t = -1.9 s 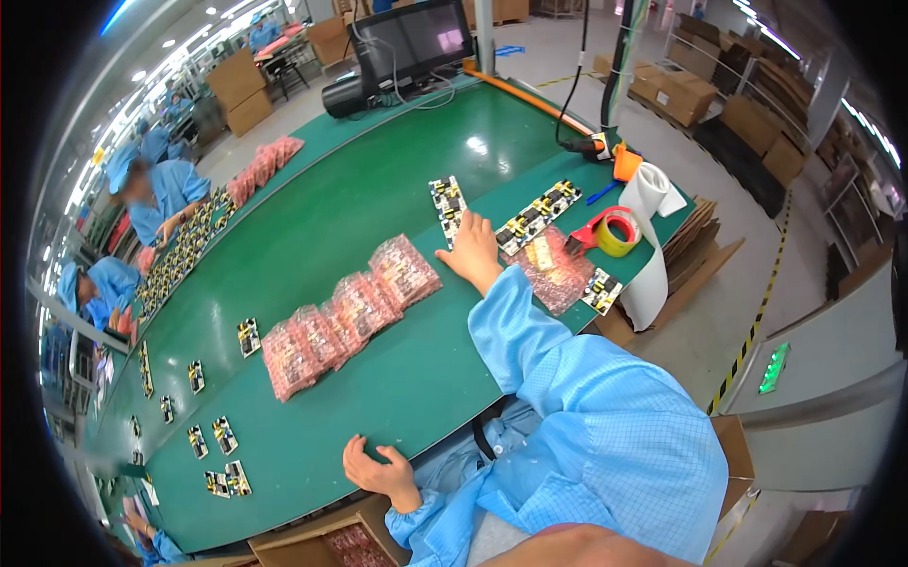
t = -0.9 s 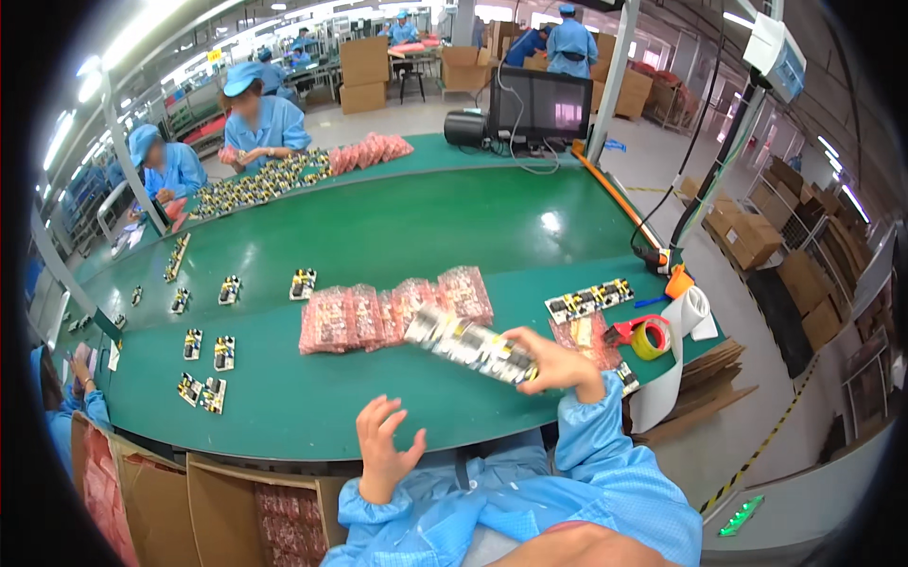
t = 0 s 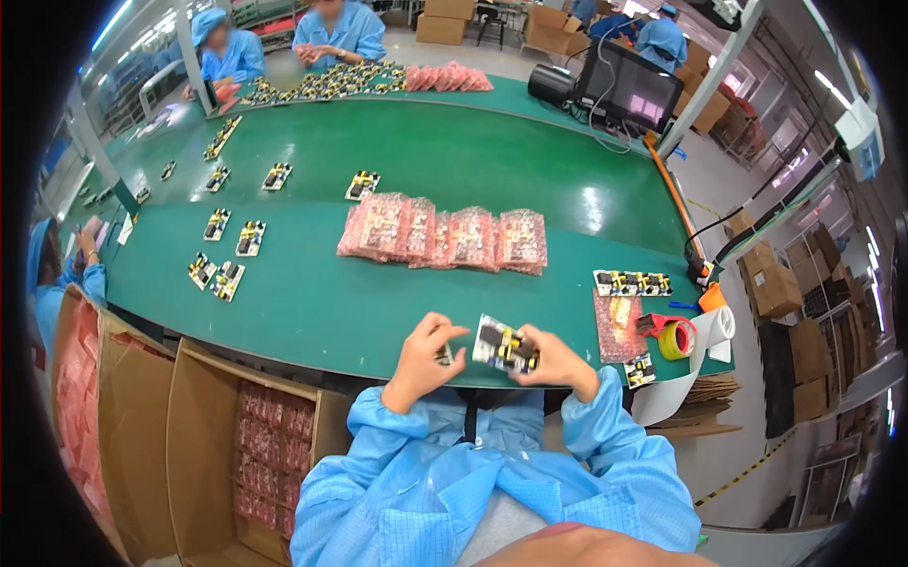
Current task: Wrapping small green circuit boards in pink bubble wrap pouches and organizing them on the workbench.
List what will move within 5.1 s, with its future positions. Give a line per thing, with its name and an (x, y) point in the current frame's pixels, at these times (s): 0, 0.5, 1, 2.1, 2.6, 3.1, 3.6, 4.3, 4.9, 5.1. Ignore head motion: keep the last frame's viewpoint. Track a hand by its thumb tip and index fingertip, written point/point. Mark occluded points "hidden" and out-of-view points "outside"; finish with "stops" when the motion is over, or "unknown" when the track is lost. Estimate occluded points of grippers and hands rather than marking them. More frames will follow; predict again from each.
small circuit board: (525, 354) (532, 345) (522, 355) (535, 336) (545, 334) (540, 336) (540, 334) (559, 324) (576, 321) (569, 325)
small circuit board: (443, 354) (423, 328) (401, 325) stops
small circuit board: (492, 342) (492, 336) (497, 354) (332, 291) stops
left hand: (462, 358)/(465, 327) (439, 347)/(438, 290) (505, 370)/(511, 331) (388, 455)/(528, 463) (440, 341)/(572, 304) (517, 490)/(511, 423) (331, 519)/(371, 531) (60, 367)/(55, 369) (105, 370)/(90, 360) (116, 379)/(101, 368)
right hand: (518, 378)/(516, 344) (529, 362)/(526, 323) (519, 372)/(518, 337) (521, 349)/(538, 313) (526, 346)/(544, 311) (523, 347)/(541, 312) (521, 347)/(539, 312) (543, 330)/(554, 304) (563, 325)/(574, 302) (545, 328)/(564, 303)

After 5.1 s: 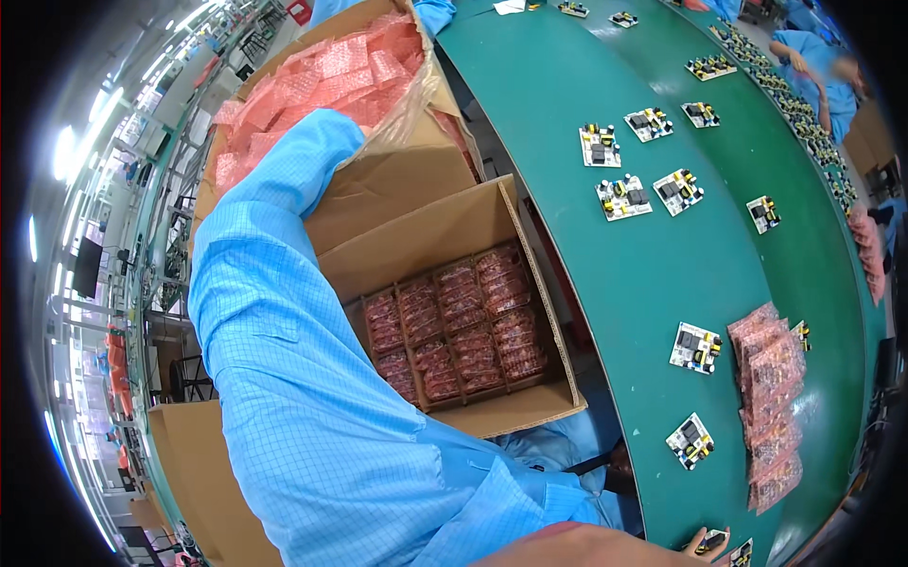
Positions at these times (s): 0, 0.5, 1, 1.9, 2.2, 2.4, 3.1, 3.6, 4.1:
bunch of pink bubble pouches: hidden hidden (349, 58) (195, 81) (241, 52) (266, 56) outside (664, 213) (684, 251)
left hand: (377, 114)/(367, 88) (381, 142)/(381, 113) (371, 88)/(370, 72) (189, 102)/(173, 101) (211, 52)/(195, 47) (240, 30)/(224, 24) outside (693, 260)/(723, 237) (731, 319)/(760, 290)

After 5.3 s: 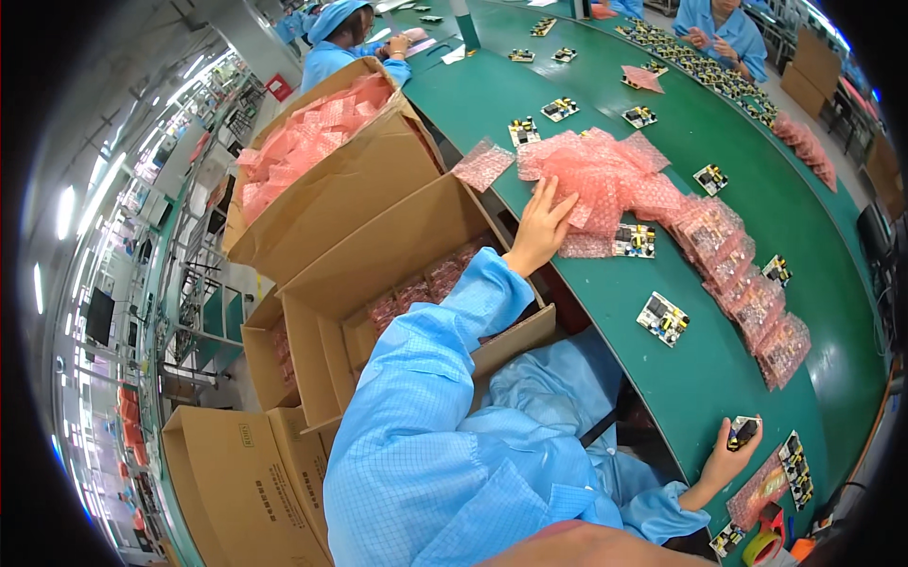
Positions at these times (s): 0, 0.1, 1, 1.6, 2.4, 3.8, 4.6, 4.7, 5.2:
small circuit board: (742, 432) (741, 431) (730, 428) (727, 424) (721, 428) (713, 412) stops
small circuit board: (663, 318) (663, 318) (641, 274) stops
pink bubble wrap pouch: hidden hidden (684, 310) (695, 368) (691, 373) (687, 361) (698, 367) stops
left hand: (565, 220)/(573, 194) (562, 216)/(570, 196) (661, 325)/(684, 325) (680, 386)/(699, 379) (670, 393)/(677, 386) (686, 376)/(692, 370) (691, 375)/(698, 373) stops
right hand: (731, 421)/(757, 416) (730, 421)/(757, 416) (716, 423)/(750, 418) (710, 426)/(748, 427) (715, 443)/(737, 433) (705, 436)/(730, 424) (699, 427)/(720, 413) (702, 423)/(722, 412) (711, 425)/(724, 416)

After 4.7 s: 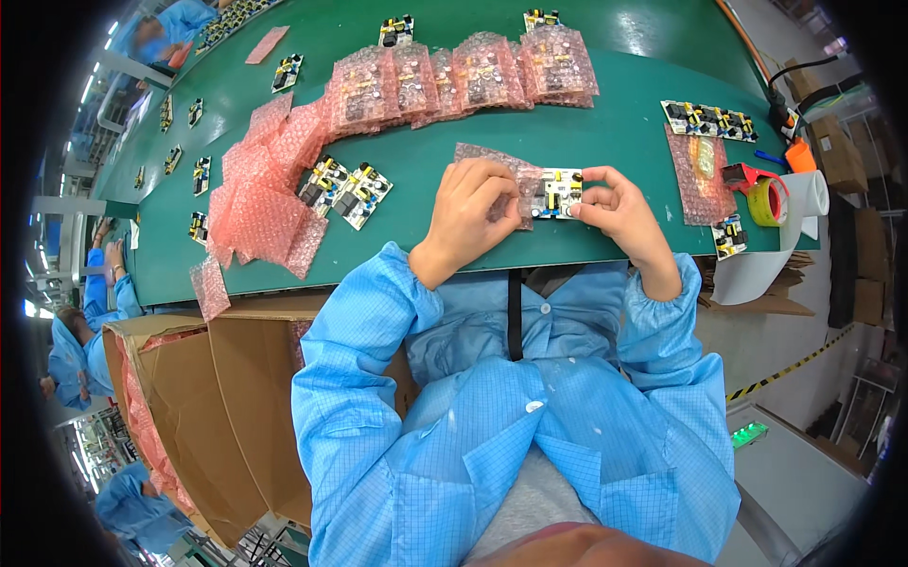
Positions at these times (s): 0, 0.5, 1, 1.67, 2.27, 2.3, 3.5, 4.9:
pink bubble wrap pouch: (501, 181) (499, 185) (498, 176) (505, 185) (507, 171) (508, 172) (539, 189) (537, 198)
left hand: (509, 198)/(510, 192) (513, 199)/(512, 191) (507, 193)/(504, 187) (515, 197)/(512, 191) (516, 191)/(515, 183) (517, 192)/(516, 183) (541, 201)/(552, 191) (527, 170)/(533, 153)
right hand: (572, 210)/(577, 178) (580, 204)/(583, 178) (576, 203)/(584, 168) (558, 210)/(564, 179) (560, 197)/(568, 175) (559, 200)/(567, 177) (557, 215)/(557, 186) (569, 229)/(569, 188)

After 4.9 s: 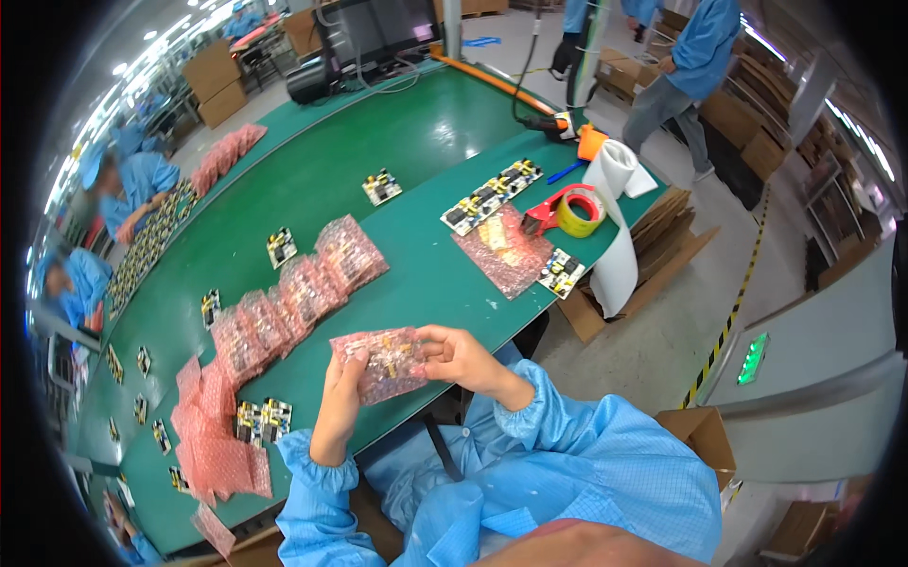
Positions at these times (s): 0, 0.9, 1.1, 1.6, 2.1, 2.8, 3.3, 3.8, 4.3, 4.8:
small circuit board: (387, 361) (393, 374) (392, 377) (388, 366) (389, 348) (389, 349) (388, 344) (374, 255) (321, 256) (317, 274)
pink bubble wrap pouch: (380, 363) (390, 378) (388, 380) (385, 369) (386, 350) (386, 350) (384, 345) (370, 255) (318, 256) (314, 272)
left hand: (357, 350)/(362, 331) (389, 376)/(398, 352) (406, 391)/(396, 350) (410, 380)/(404, 347) (368, 372)/(363, 352) (365, 376)/(358, 365) (363, 360)/(360, 353) (360, 285)/(364, 271) (317, 290)/(315, 281) (320, 296)/(312, 283)
right hand: (414, 371)/(401, 340) (426, 375)/(406, 342) (425, 377)/(406, 347) (424, 367)/(404, 347) (425, 350)/(406, 334) (430, 352)/(404, 338) (425, 349)/(408, 334) (401, 282)/(400, 260) (360, 262)/(337, 271) (360, 271)/(340, 279)

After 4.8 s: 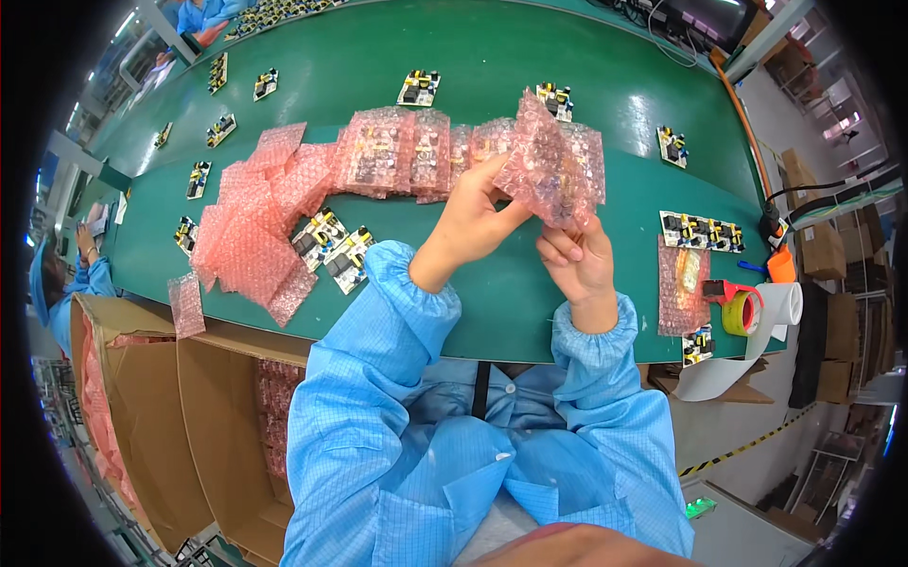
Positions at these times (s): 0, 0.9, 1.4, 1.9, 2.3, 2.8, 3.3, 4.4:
small circuit board: (549, 170) (548, 169) (548, 172) (531, 150) (474, 147) stops
pink bubble wrap pouch: (548, 166) (547, 166) (545, 169) (531, 149) (475, 145) stops
small circuit board: (672, 146) (672, 146) (672, 146) (672, 146) (672, 146) (695, 160) (657, 145) (637, 189)
small circuit board: (553, 101) (553, 101) (553, 101) (553, 101) (553, 101) (553, 101) (553, 101) (690, 181)
left hand: (536, 194)/(538, 175) (529, 187)/(531, 166) (537, 203)/(544, 165) (555, 192)/(569, 195) (580, 241)/(582, 248) (608, 297)/(588, 298) (590, 269)/(569, 272) (602, 291)/(585, 291)
right hand: (591, 208)/(564, 195) (588, 209)/(561, 191) (579, 205)/(560, 184) (557, 133)/(554, 112) (494, 111)/(496, 85) (722, 154)/(735, 165) (644, 139)/(662, 125) (691, 202)/(695, 168)

